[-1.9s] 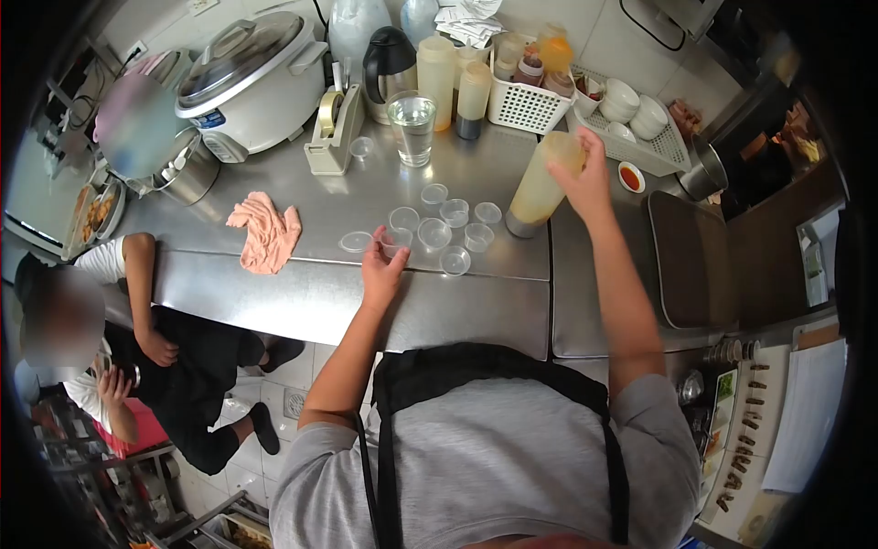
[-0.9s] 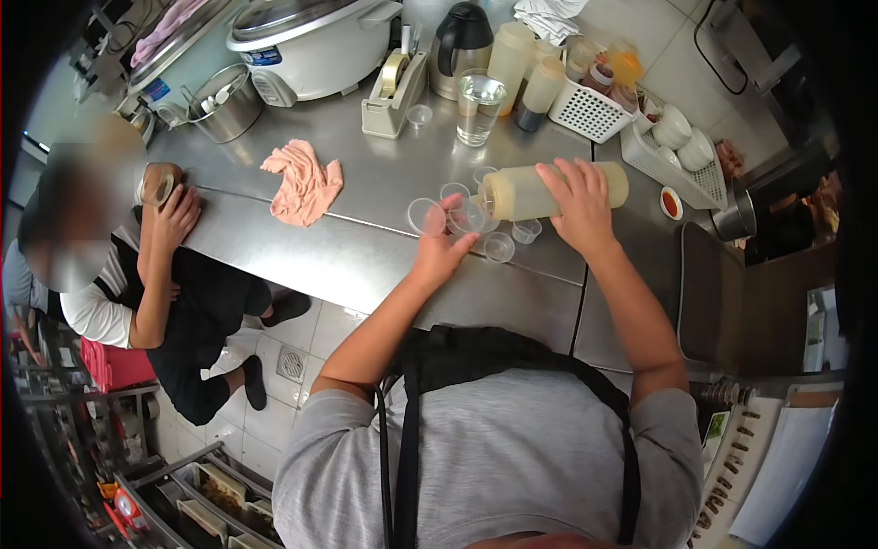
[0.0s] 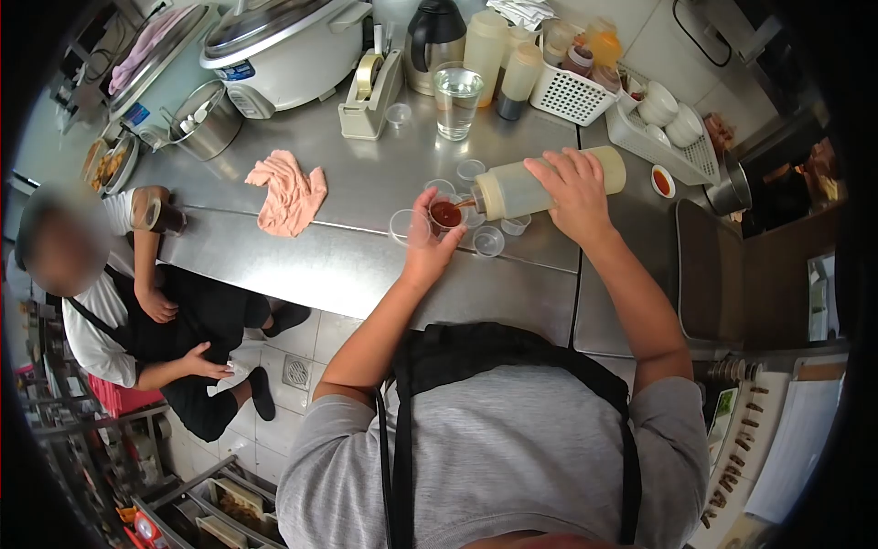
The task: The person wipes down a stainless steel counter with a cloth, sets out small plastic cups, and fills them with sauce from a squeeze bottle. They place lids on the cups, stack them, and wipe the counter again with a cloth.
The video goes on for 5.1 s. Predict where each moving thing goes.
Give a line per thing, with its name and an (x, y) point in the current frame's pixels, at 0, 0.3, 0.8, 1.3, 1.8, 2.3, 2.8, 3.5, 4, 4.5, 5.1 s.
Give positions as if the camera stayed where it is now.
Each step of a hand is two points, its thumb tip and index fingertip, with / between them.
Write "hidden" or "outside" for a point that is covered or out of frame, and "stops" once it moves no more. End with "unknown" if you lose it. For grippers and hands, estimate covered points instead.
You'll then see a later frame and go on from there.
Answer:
large yellowish squeeze bottle: (546, 183) (547, 186) (554, 188) (555, 189) (576, 172) (582, 173) (582, 173) (582, 173) (582, 173) (582, 173) (562, 177)
small clear lidded sauce cup: (444, 215) (448, 215) (459, 214) (463, 214) (472, 217) (493, 224) (501, 228) (493, 235) (489, 247) (419, 227) (427, 227)
left hand: (462, 229)/(436, 190) (467, 228)/(443, 191) (477, 230)/(455, 193) (480, 230)/(458, 194) (491, 231)/(462, 191) (516, 236)/(487, 201) (511, 240)/(490, 204) (478, 205)/(484, 234) (488, 214)/(484, 241) (415, 198)/(404, 213) (489, 265)/(479, 253)
right hand: (557, 193)/(531, 161) (558, 195)/(535, 165) (564, 196)/(540, 168) (564, 199)/(544, 170) (554, 190)/(594, 160) (460, 274)/(472, 239) (495, 226)/(510, 204) (485, 234)/(479, 241) (497, 224)/(480, 247) (574, 203)/(617, 186) (557, 207)/(582, 159)

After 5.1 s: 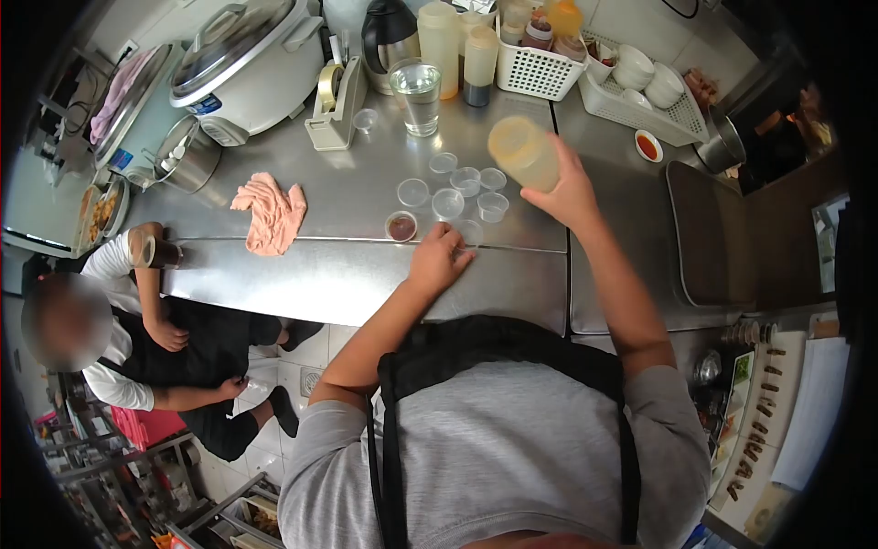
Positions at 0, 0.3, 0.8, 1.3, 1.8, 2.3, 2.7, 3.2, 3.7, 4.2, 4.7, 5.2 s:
large yellowish squeeze bottle: (528, 156) (548, 193) (553, 184) (552, 184) (551, 150) stops
small clear lidded sauce cup: (465, 233) (461, 225) (461, 224) (461, 222) (466, 220) (486, 236) (479, 231) (475, 234) (466, 243) (468, 250) (403, 220) (401, 221)
left hand: (470, 257)/(459, 246) (467, 245)/(451, 218) (466, 242)/(448, 205) (467, 239)/(446, 200) (474, 238)/(448, 188) (489, 255)/(451, 191) (480, 254)/(442, 190) (482, 243)/(459, 195) (456, 206)/(461, 236) (465, 216)/(460, 237) (406, 198)/(390, 212) (495, 236)/(486, 212)
right hand: (529, 189)/(547, 135) (553, 208)/(529, 170) (555, 189)/(524, 168) (554, 192)/(528, 166) (533, 165)/(571, 128) (533, 166)/(486, 181) (480, 209)/(480, 204) (472, 219)/(467, 233) (464, 229)/(467, 241) (472, 222)/(460, 249) (508, 216)/(506, 227) (536, 174)/(584, 137)

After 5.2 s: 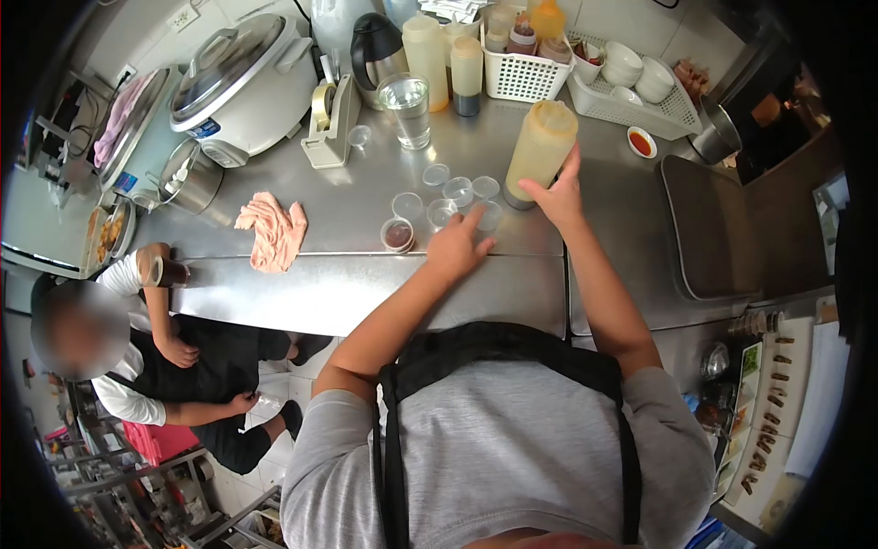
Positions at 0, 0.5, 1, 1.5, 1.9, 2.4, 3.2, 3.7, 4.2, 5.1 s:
large yellowish squeeze bottle: (539, 154) (526, 174) (569, 198) (566, 197) (565, 199) (547, 152) (536, 149) stops
small clear lidded sauce cup: (486, 215) (481, 234) (485, 229) (480, 230) (479, 228) (473, 222) (496, 255) (484, 244) (477, 245) (401, 229)
left hand: (489, 243)/(479, 220) (486, 253)/(474, 230) (493, 248)/(474, 215) (487, 245)/(469, 214) (487, 244)/(469, 214) (483, 241)/(462, 206) (499, 275)/(493, 240) (497, 248)/(481, 229) (472, 215)/(469, 237) (399, 209)/(384, 223)
right hand: (526, 179)/(571, 139) (537, 192)/(528, 145) (577, 203)/(549, 180) (572, 200)/(548, 181) (572, 201)/(549, 181) (533, 175)/(564, 134) (494, 228)/(486, 249) (486, 226)/(481, 242) (480, 217)/(475, 242) (451, 229)/(450, 219)

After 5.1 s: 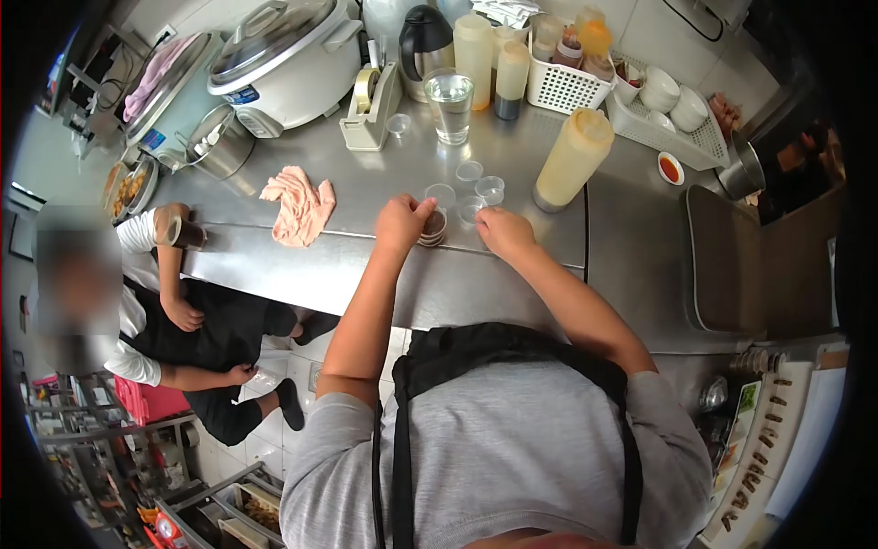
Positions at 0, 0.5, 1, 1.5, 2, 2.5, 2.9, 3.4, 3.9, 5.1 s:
large yellowish squeeze bottle: (572, 161) (572, 161) (564, 164) (582, 208) (582, 207) (581, 208) (588, 201) (587, 196) (569, 168) (577, 166)
small clear lidded sauce cup: (472, 210) (494, 224) (486, 236) (491, 226) (489, 225) (491, 219) (495, 216) (493, 220) (500, 219) (514, 241)
left hand: (432, 200)/(415, 212) (482, 211)/(476, 193) (493, 253)/(479, 243) (497, 244)/(479, 204) (493, 243)/(480, 203) (493, 238)/(479, 196) (497, 235)/(481, 193) (497, 235)/(480, 194) (505, 240)/(485, 191) (518, 262)/(494, 200)
right hand: (479, 227)/(480, 217) (526, 224)/(559, 196) (548, 181)/(583, 140) (584, 218)/(561, 186) (579, 213)/(555, 189) (575, 215)/(558, 189) (579, 207)/(561, 181) (578, 200)/(560, 178) (554, 190)/(588, 147) (516, 228)/(509, 245)

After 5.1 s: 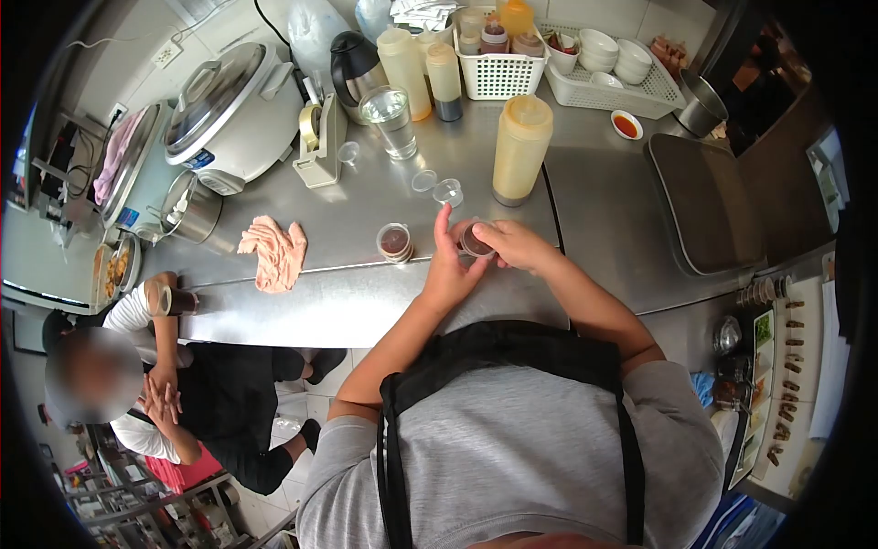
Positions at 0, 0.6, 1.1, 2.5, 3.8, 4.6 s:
large yellowish squeeze bottle: (521, 150) (521, 150) (521, 150) (498, 142) (495, 143) (486, 146)
small clear lidded sauce cup: (475, 239) (472, 240) (453, 230) hidden hidden hidden
small clear lidded sauce cup: (447, 194) (447, 194) (447, 194) (423, 211) (416, 212) (417, 207)
left hand: (486, 258)/(444, 205) (457, 212)/(466, 244) (440, 202)/(440, 223) (438, 218)/(415, 192) (427, 219)/(406, 190) (424, 212)/(405, 186)
right hand: (474, 225)/(475, 244) (469, 232)/(476, 242) (458, 201)/(456, 237) (489, 173)/(515, 123) (516, 146)/(478, 125) (506, 151)/(478, 122)

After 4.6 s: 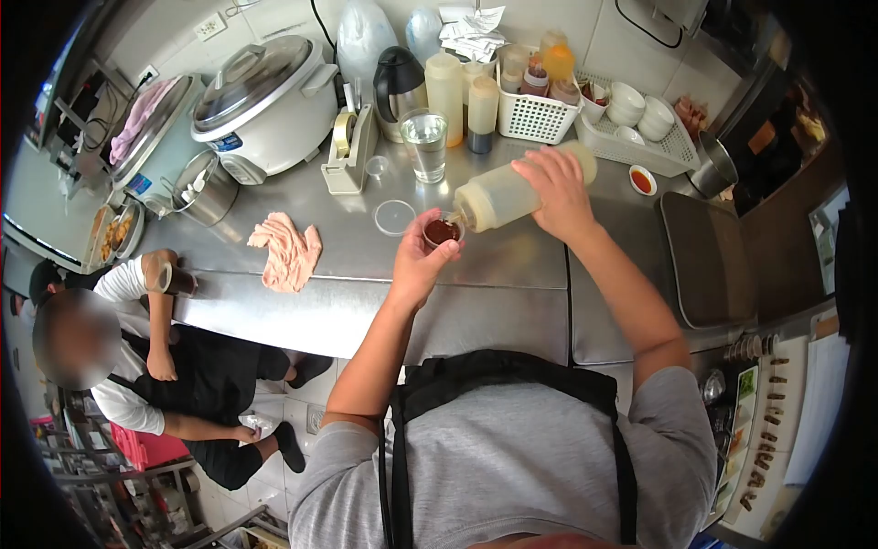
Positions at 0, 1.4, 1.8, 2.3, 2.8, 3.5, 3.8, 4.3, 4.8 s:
small clear lidded sauce cup: (442, 232) (478, 254) (480, 261) (478, 261) (478, 259) (483, 269) (484, 276) (477, 275) (423, 245)
left hand: (457, 240)/(439, 211) (498, 273)/(475, 242) (503, 276)/(480, 234) (504, 278)/(480, 245) (501, 279)/(475, 241) (475, 241)/(487, 264) (475, 249)/(479, 271) (465, 253)/(478, 277) (425, 277)/(403, 238)
right hand: (537, 193)/(519, 163) (484, 234)/(505, 238) (465, 233)/(452, 201) (467, 255)/(475, 244) (472, 248)/(480, 253) (483, 256)/(489, 278) (489, 259)/(488, 290) (482, 255)/(479, 280) (417, 230)/(425, 228)

